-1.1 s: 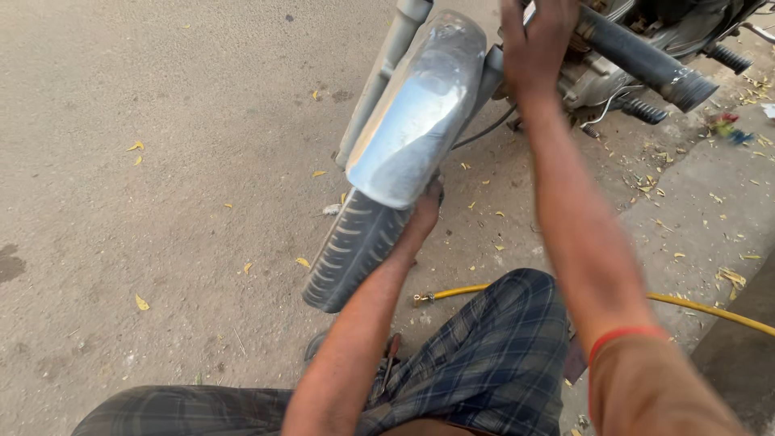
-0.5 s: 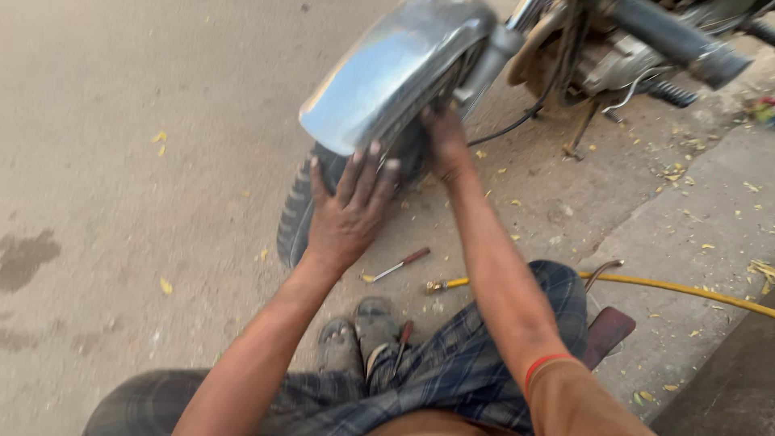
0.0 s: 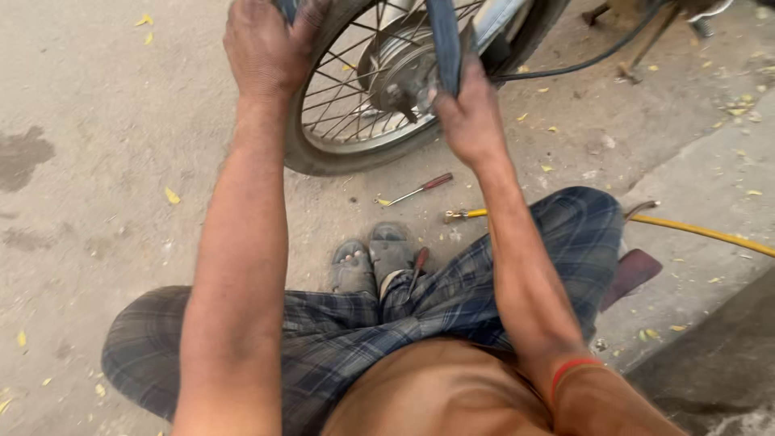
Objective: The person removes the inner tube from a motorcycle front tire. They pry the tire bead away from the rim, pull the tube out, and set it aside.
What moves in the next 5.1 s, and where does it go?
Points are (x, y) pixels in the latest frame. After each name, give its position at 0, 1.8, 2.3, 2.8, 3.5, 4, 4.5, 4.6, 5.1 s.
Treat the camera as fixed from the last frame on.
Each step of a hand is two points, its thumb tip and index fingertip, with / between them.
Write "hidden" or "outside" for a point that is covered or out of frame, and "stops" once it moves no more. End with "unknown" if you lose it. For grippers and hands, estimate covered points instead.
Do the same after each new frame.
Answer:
black inner tube with blue stripe: (446, 48) (414, 134) (415, 114) (425, 124) (443, 79) (432, 111) (458, 121) (459, 113) (449, 121)
spoked motorcycle front wheel with tire: (406, 73) (405, 48) (396, 50) (387, 51) (397, 36) (410, 40) (415, 36) (416, 35) (437, 42)
right hand: (434, 60)/(448, 38) (336, 78)/(346, 30) (296, 56)/(304, 59) (344, 158)/(362, 140) (287, 80)/(295, 69) (352, 197)/(356, 163) (408, 237)/(413, 204) (409, 247)/(411, 220) (413, 311)/(411, 288)

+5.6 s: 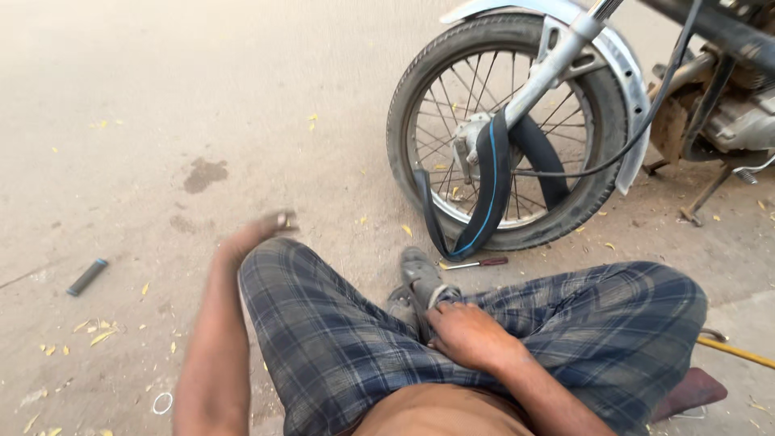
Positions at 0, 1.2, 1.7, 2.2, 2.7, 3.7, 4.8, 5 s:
black inner tube with blue stripe: (492, 182) (492, 182) (492, 182) (492, 182) (492, 182) (503, 163) (456, 168) (461, 165)
spoked motorcycle front wheel with tire: (496, 136) (496, 136) (496, 136) (496, 136) (496, 136) (495, 143) (494, 149) (500, 152)
left hand: (292, 213)/(303, 208) (320, 278)/(348, 277) (358, 272)/(384, 273) (326, 282)/(345, 280) (392, 220)/(383, 218) (391, 168)/(410, 158) (381, 114)/(382, 120) (396, 144)/(394, 135)
right hand: (431, 343)/(433, 318) (415, 357)/(407, 330) (440, 366)/(433, 340) (469, 331)/(470, 319) (518, 252)/(527, 247) (588, 202)/(592, 203) (593, 198)/(605, 199) (594, 201)/(610, 204)

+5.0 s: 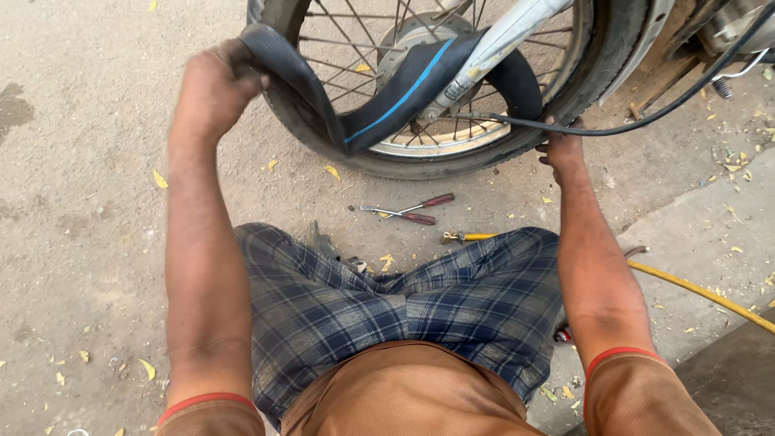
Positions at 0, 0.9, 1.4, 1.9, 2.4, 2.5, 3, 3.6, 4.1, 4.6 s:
black inner tube with blue stripe: (381, 109) (408, 95) (423, 126) (442, 114) (440, 105) (439, 100) (452, 106) (478, 83) (435, 87) (456, 99)
spoked motorcycle front wheel with tire: (436, 58) (432, 50) (428, 52) (435, 55) (426, 65) (425, 59) (423, 58) (441, 77) (436, 69) (430, 61)
left hand: (269, 76)/(263, 53) (319, 55)/outside (336, 90)/(240, 31) (333, 100)/(254, 50) (301, 141)/(248, 100) (294, 143)/(250, 102) (314, 109)/(248, 60) (372, 34)/outside (344, 16)/outside (368, 27)/outside
right hand: (547, 121)/(562, 121) (484, 159)/(502, 148) (554, 70)/(564, 65) (538, 65)/(550, 45) (537, 111)/(577, 82) (500, 142)/(527, 117) (424, 266)/(423, 240) (337, 243)/(328, 215) (339, 128)/(353, 108) (323, 164)/(346, 142)

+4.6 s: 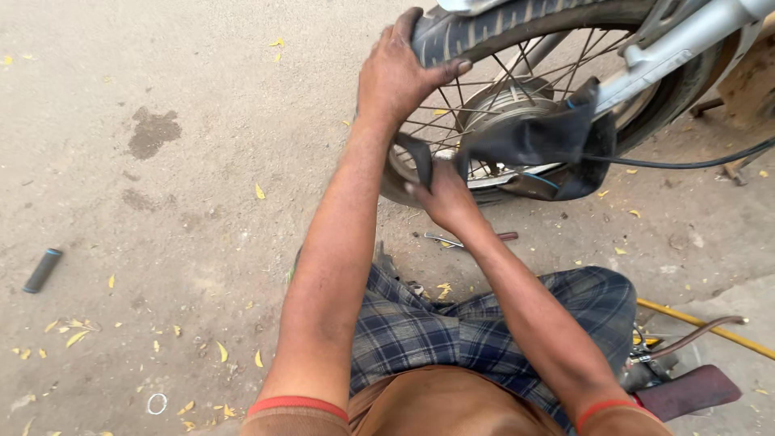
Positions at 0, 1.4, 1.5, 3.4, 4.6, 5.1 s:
black inner tube with blue stripe: (533, 139) (539, 186) (531, 177) (506, 180) (508, 158) (522, 161)
spoked motorcycle front wheel with tire: (521, 103) (539, 122) (534, 119) hidden (546, 109) (537, 112)
left hand: (469, 74)/(410, 14) (462, 60)/(415, 34) (462, 60)/(415, 34) unknown
right hand: (409, 188)/(430, 170) (520, 228)/(518, 224) (514, 229)/(504, 227) (490, 218)/(476, 217) (478, 263)/(474, 248) (493, 217)/(497, 203)

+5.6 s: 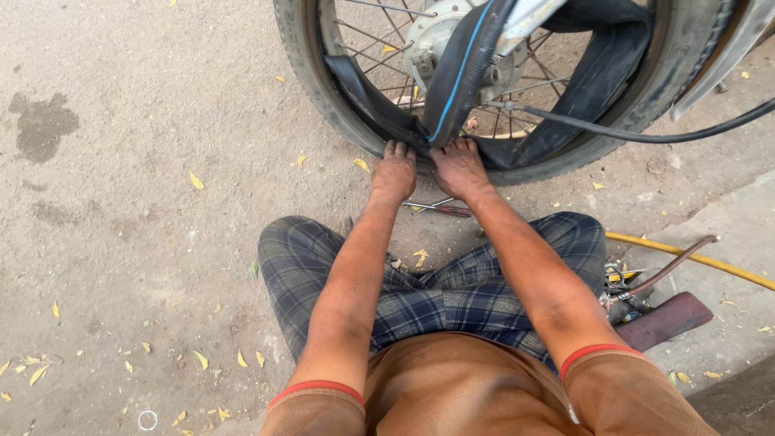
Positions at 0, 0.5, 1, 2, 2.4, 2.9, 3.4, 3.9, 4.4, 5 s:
black inner tube with blue stripe: (454, 91) (450, 89) (439, 84) (404, 82) (381, 81) (450, 102) (471, 104) (493, 123) (452, 135) (409, 90)
spoked motorcycle front wheel with tire: (472, 48) (478, 45) (478, 46) (486, 37) (476, 39) (476, 39) (472, 38) (467, 36) (477, 27) (470, 33)
left hand: (408, 168)/(409, 152) (408, 165)/(406, 154) (407, 113)/(411, 118) (362, 116)/(343, 121) (261, 73)/(274, 57) (368, 150)/(362, 122) (343, 51)/(274, 16) (340, 26)/(279, 12) (355, 122)/(332, 111) (418, 136)/(387, 159)
right hand: (436, 172)/(433, 152) (430, 178)/(433, 159) (423, 190)/(432, 162) (427, 183)/(433, 141) (412, 191)/(413, 165) (325, 85)/(348, 61) (365, 122)/(375, 110) (446, 244)/(456, 226) (370, 168)/(388, 102) (436, 184)/(437, 152)

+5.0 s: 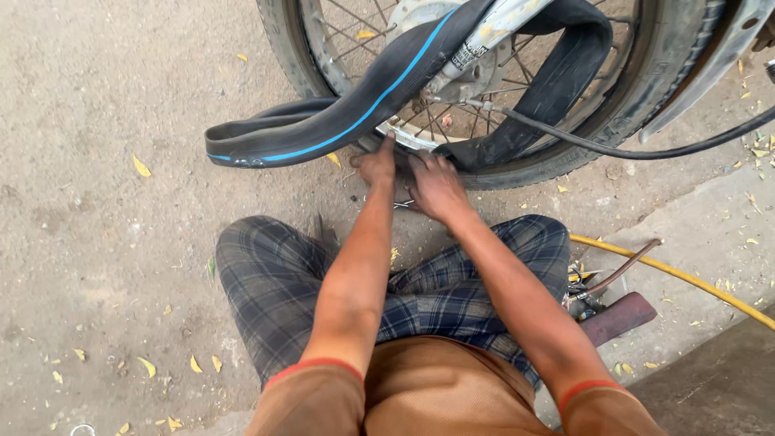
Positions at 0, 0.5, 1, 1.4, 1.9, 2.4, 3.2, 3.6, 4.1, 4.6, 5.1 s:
black inner tube with blue stripe: (387, 91) (383, 91) (397, 91) (406, 95) (413, 93) (420, 85) (416, 90) (392, 93) (399, 101) (291, 167) (326, 197)
spoked motorcycle front wheel with tire: (466, 42) (465, 39) (468, 41) (469, 43) (468, 41) (481, 29) (477, 43) (471, 48) (471, 43) (473, 93) (496, 75)
left hand: (392, 139)/(356, 160) (392, 145)/(372, 151) (392, 147)/(384, 151) (392, 149)/(394, 149) (389, 146)/(385, 136) (396, 143)/(389, 140) (383, 132)/(369, 121) (334, 123)/(328, 114) (342, 182)/(337, 172) (131, 165)/(160, 126) (107, 100)/(142, 52)
right hand: (413, 195)/(415, 162) (414, 184)/(424, 160) (398, 161)/(408, 151) (390, 146)/(399, 124) (379, 144)/(382, 131) (386, 146)/(398, 125) (381, 170)/(388, 143) (390, 193)/(396, 148) (389, 199)/(389, 173) (393, 206)/(413, 169) (374, 246)/(380, 224)

